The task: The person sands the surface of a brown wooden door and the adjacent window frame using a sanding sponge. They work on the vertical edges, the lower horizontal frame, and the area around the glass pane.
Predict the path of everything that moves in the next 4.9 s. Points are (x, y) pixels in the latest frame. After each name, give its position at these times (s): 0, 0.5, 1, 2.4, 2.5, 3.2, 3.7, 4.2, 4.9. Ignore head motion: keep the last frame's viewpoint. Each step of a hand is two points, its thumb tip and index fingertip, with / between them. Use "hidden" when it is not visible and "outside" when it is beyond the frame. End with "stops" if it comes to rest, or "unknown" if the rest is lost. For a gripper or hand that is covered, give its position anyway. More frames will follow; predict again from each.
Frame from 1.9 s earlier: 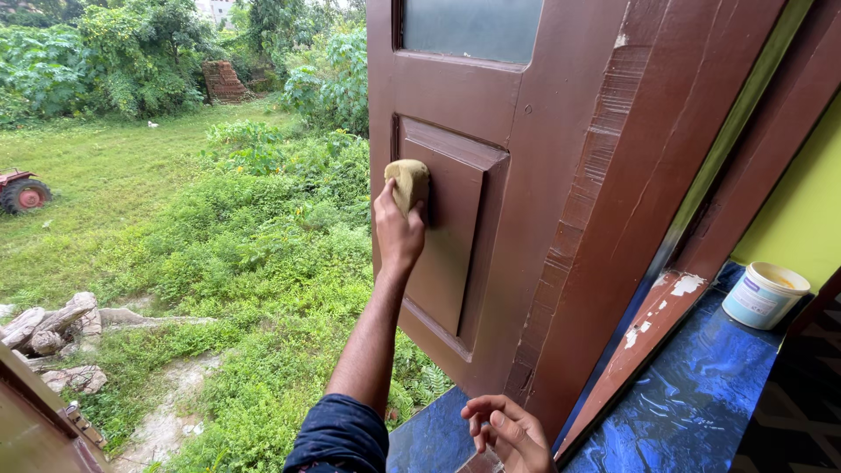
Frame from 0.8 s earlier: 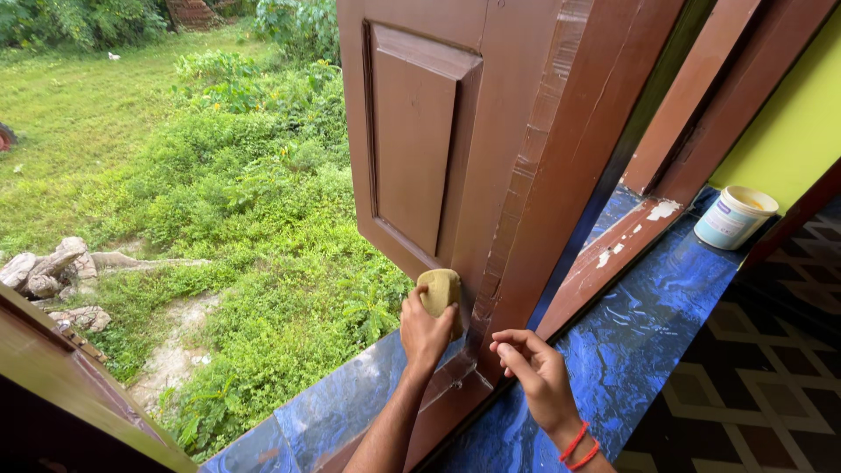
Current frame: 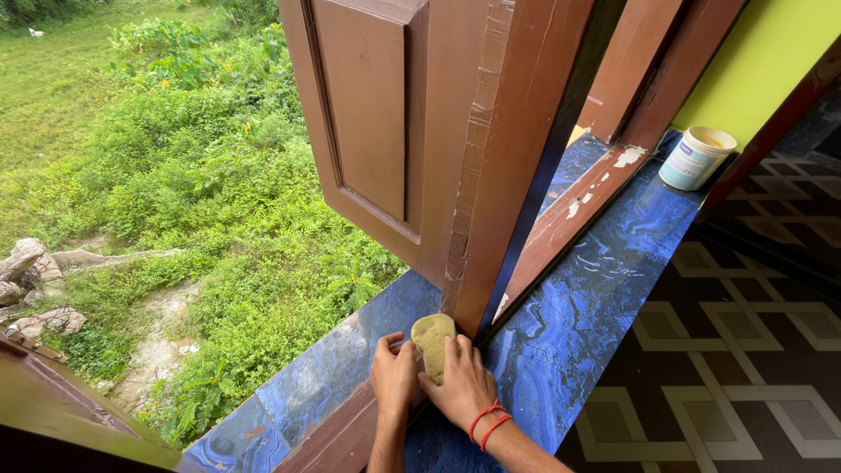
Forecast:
yellow sanding sponge: (434, 343) (480, 354) (525, 288) (510, 288) (517, 270) (511, 302) (519, 256) (531, 190) (523, 226)
left hand: (408, 343)/(397, 335) (421, 321)/(418, 321) (462, 332)/(450, 324) (461, 279)/(461, 261) (460, 280)/(465, 264) (521, 232)/(472, 204) (471, 220)/(473, 219) (448, 216)/(473, 218) (449, 219)/(474, 223)
right hand: (424, 378)/(449, 342) (501, 364)/(495, 338) (526, 299)/(538, 277) (509, 289)/(536, 266) (505, 279)/(548, 244) (486, 337)/(527, 286) (500, 290)/(532, 236) (525, 236)/(529, 188) (547, 265)/(529, 231)

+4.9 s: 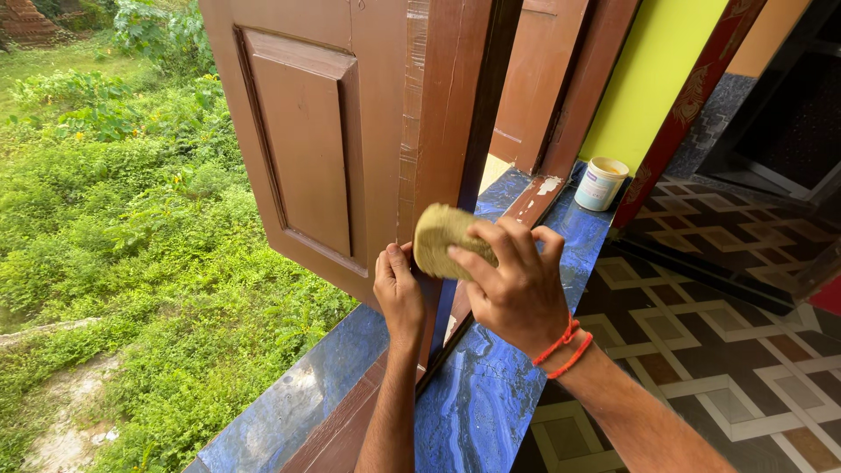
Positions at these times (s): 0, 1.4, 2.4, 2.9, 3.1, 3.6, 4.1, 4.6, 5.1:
yellow sanding sponge: (451, 243) (432, 195) (434, 234) (433, 281) (436, 238) (421, 263) (431, 259) (431, 262) (419, 312)
left hand: (391, 247)/(415, 249) (393, 248)/(415, 249) (390, 247)/(410, 257) (366, 261)/(410, 255) (365, 272)/(408, 262) (360, 283)/(398, 276) (366, 291)/(403, 286) (370, 292)/(406, 287) (364, 303)/(404, 300)
right hand: (475, 275)/(455, 246) (456, 229)/(435, 194) (453, 272)/(438, 238) (447, 316)/(434, 289) (452, 286)/(441, 257) (434, 305)/(425, 280) (445, 302)/(434, 279) (452, 300)/(440, 278) (431, 350)/(421, 325)

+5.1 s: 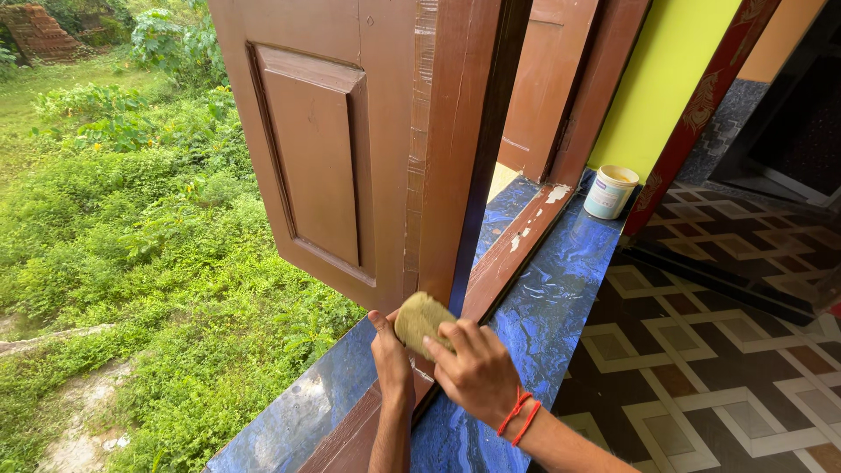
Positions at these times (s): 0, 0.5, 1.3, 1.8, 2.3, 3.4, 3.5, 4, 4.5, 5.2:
yellow sanding sponge: (426, 326) (417, 334) (424, 287) (409, 264) (421, 246) (419, 282) (423, 278) (413, 268) (393, 263) (418, 265)
left hand: (370, 315)/(410, 311) (370, 332)/(411, 339) (388, 322)/(399, 290) (453, 326)/(423, 300) (456, 320)/(418, 299) (443, 323)/(413, 310) (444, 324)/(415, 311) (447, 322)/(415, 303) (451, 323)/(419, 298) (442, 321)/(416, 300)
right hand: (437, 364)/(427, 339) (428, 370)/(418, 345) (440, 317)/(430, 292) (414, 305)/(411, 273) (434, 284)/(427, 249) (431, 319)/(423, 286) (434, 316)/(426, 283) (422, 307)/(417, 273) (399, 303)/(395, 265) (434, 300)/(424, 263)

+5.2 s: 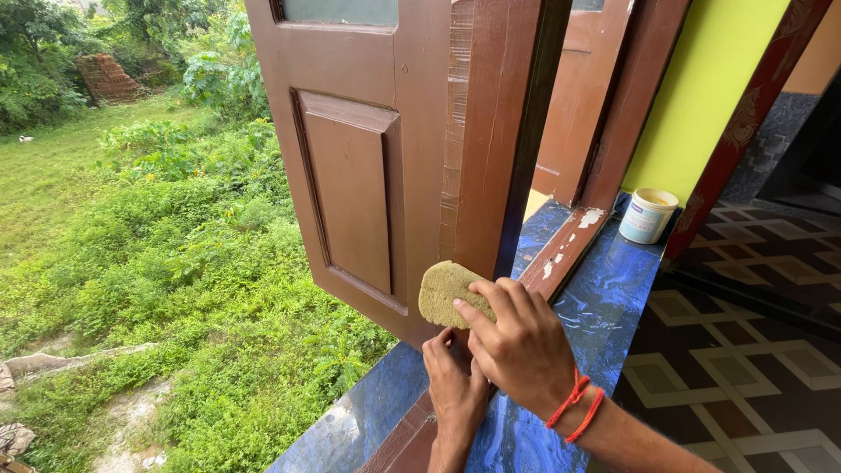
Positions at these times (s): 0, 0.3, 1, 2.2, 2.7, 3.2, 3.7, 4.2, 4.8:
yellow sanding sponge: (455, 296) (475, 265) (534, 287) (509, 322) (512, 291) (524, 274) (527, 272) (527, 277) (546, 246)
left hand: (477, 352)/(451, 330) (485, 351)/(449, 329) (490, 318)/(452, 295) (538, 368)/(529, 340) (534, 321)/(518, 298) (539, 314)/(502, 293) (539, 311)/(502, 293) (534, 306)/(509, 286) (542, 274)/(521, 261)
right hand: (471, 331)/(461, 294) (500, 306)/(476, 263) (537, 324)/(557, 270) (520, 345)/(508, 316) (521, 302)/(513, 285) (528, 285)/(526, 271) (531, 282)/(529, 268) (535, 296)/(524, 275) (554, 253)/(543, 242)

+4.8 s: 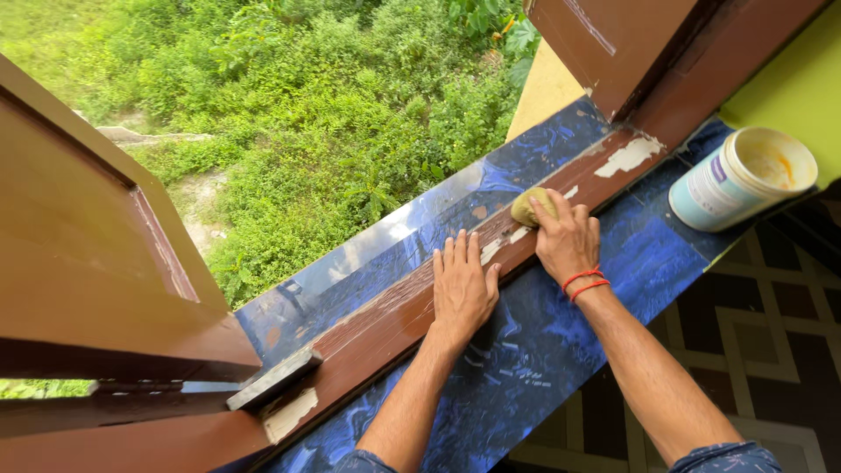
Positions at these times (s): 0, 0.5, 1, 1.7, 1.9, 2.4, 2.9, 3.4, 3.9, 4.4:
yellow sanding sponge: (534, 208) (532, 222) (564, 208) (645, 147) (648, 148) (588, 169) (571, 186) (560, 195) (490, 237) (480, 246)
left hand: (496, 264)/(472, 231) (524, 259)/(494, 224) (554, 266)/(501, 227) (649, 227)/(603, 183) (647, 223)/(604, 182) (605, 232)/(552, 191) (540, 267)/(482, 232) (537, 267)/(480, 234) (514, 262)/(480, 239) (469, 301)/(431, 277)
right hand: (543, 224)/(531, 200) (519, 248)/(523, 219) (572, 227)/(563, 200) (648, 161)/(648, 140) (652, 161)/(652, 140) (601, 171)/(590, 161) (560, 195)/(563, 182) (551, 198)/(552, 197) (484, 240)/(484, 237) (467, 258)/(474, 254)

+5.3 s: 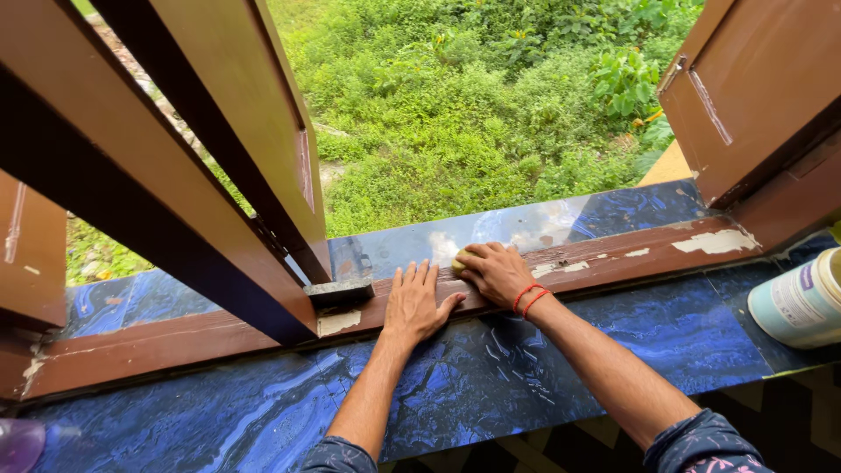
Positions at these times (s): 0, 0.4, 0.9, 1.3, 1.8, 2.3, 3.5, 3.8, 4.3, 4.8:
yellow sanding sponge: (464, 263) (538, 247) (536, 252) (450, 270) (515, 259) (475, 276) (605, 246) (648, 233) (678, 204) outside
left hand: (463, 297)/(432, 264) (468, 298)/(432, 264) (469, 301)/(432, 267) (464, 313)/(433, 258) (462, 325)/(433, 262) (464, 327)/(438, 272) (602, 305)/(577, 245) (647, 298)/(627, 237) (664, 268)/(657, 213) (705, 235)/(702, 176)
right hand: (463, 274)/(461, 261) (534, 255)/(535, 244) (531, 256)/(532, 249) (449, 276)/(447, 265) (506, 270)/(515, 250) (474, 286)/(481, 264) (606, 261)/(600, 239) (653, 243)/(652, 225) (670, 217)/(683, 191) outside

